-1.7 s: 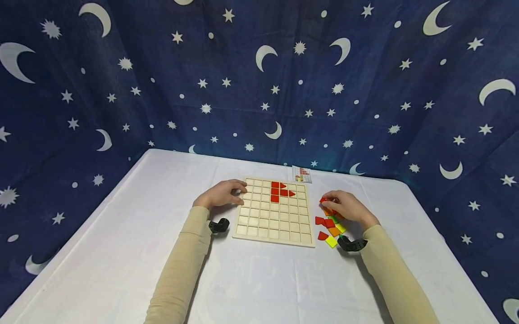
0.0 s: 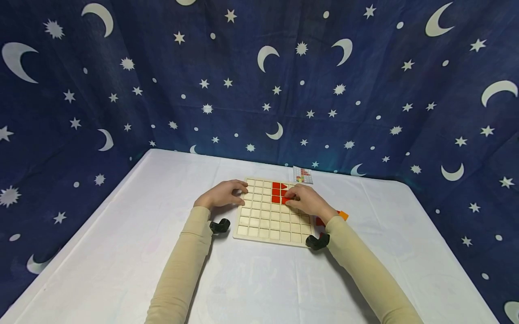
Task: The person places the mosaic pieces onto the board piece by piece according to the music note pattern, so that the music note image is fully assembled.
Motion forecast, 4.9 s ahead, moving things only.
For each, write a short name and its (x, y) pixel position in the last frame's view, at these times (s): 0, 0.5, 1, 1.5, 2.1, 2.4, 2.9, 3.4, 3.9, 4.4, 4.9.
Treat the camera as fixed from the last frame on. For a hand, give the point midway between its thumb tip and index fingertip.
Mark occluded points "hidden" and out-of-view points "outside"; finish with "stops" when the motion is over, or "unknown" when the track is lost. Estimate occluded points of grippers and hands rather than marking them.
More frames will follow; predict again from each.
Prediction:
red square tile: hidden hidden hidden hidden hidden (331, 221) (327, 215) (323, 207) (309, 202) (296, 200) (294, 201)
right hand: (287, 201) (286, 201) (286, 201) (306, 198) (326, 220) (331, 226) (329, 217) (324, 209) (309, 204) (297, 201) (296, 203)

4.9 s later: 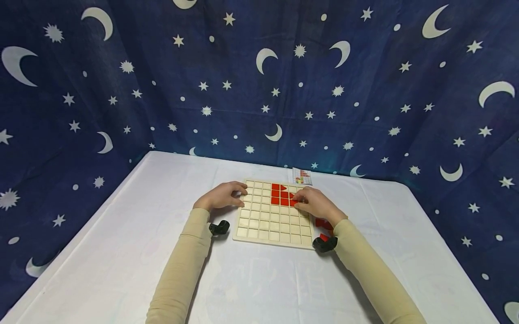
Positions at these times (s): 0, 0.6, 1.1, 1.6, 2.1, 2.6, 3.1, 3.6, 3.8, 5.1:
red triangle tile: hidden hidden hidden (336, 211) (336, 209) (337, 205) (330, 200) (310, 201) (306, 201) (302, 204)
right hand: (296, 204) (300, 200) (330, 209) (335, 215) (337, 210) (336, 209) (329, 204) (308, 206) stops

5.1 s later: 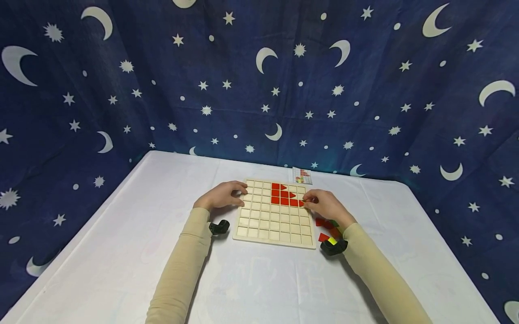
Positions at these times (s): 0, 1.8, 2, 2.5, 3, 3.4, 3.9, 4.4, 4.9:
orange square tile: hidden (326, 210) (325, 210) (311, 205) (279, 208) (275, 208) stops
right hand: (306, 204) (328, 211) (327, 212) (312, 206) (281, 210) (277, 209) (277, 209) (291, 210) (329, 213)

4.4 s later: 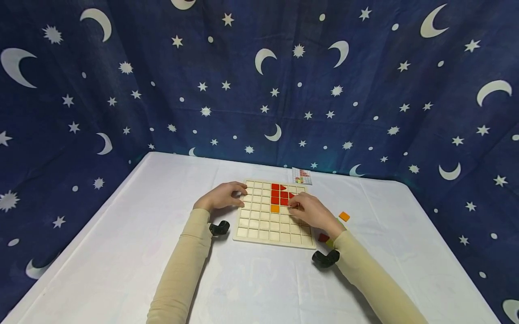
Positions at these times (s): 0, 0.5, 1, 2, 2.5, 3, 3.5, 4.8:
light green square tile: (335, 223) (335, 223) (334, 221) (329, 216) (317, 212) (284, 218) (275, 217) (274, 217)
right hand: (290, 210) (329, 213) (336, 224) (330, 219) (318, 214) (285, 221) (276, 219) (300, 216)

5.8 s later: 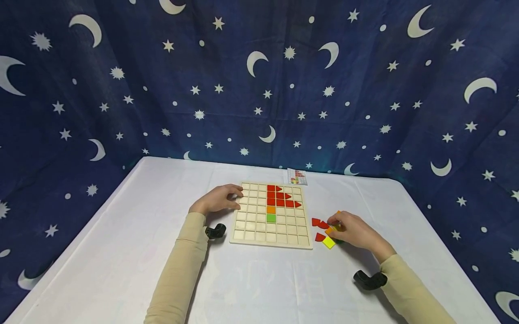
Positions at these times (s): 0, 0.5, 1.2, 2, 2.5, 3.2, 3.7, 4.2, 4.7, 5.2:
orange square tile: (330, 230) (328, 227) (328, 220) (274, 226) stops
right hand: (330, 231) (329, 230) (328, 223) (275, 228) (272, 229) (274, 228) (315, 223) stops

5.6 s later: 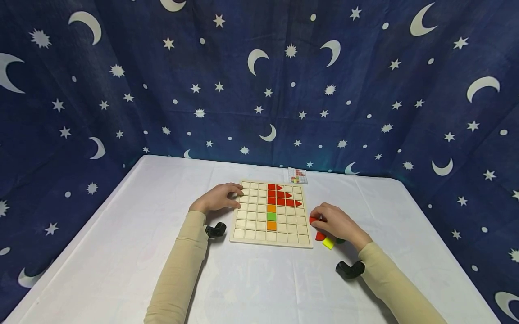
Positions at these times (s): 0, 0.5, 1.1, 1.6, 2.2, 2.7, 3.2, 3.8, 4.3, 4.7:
red quarter-circle tile: (313, 220) (313, 220) (286, 230) (272, 235) stops
right hand: (313, 223) (313, 223) (285, 232) (272, 237) (270, 238) (284, 228) (328, 212) (328, 222) (320, 221) (321, 219)

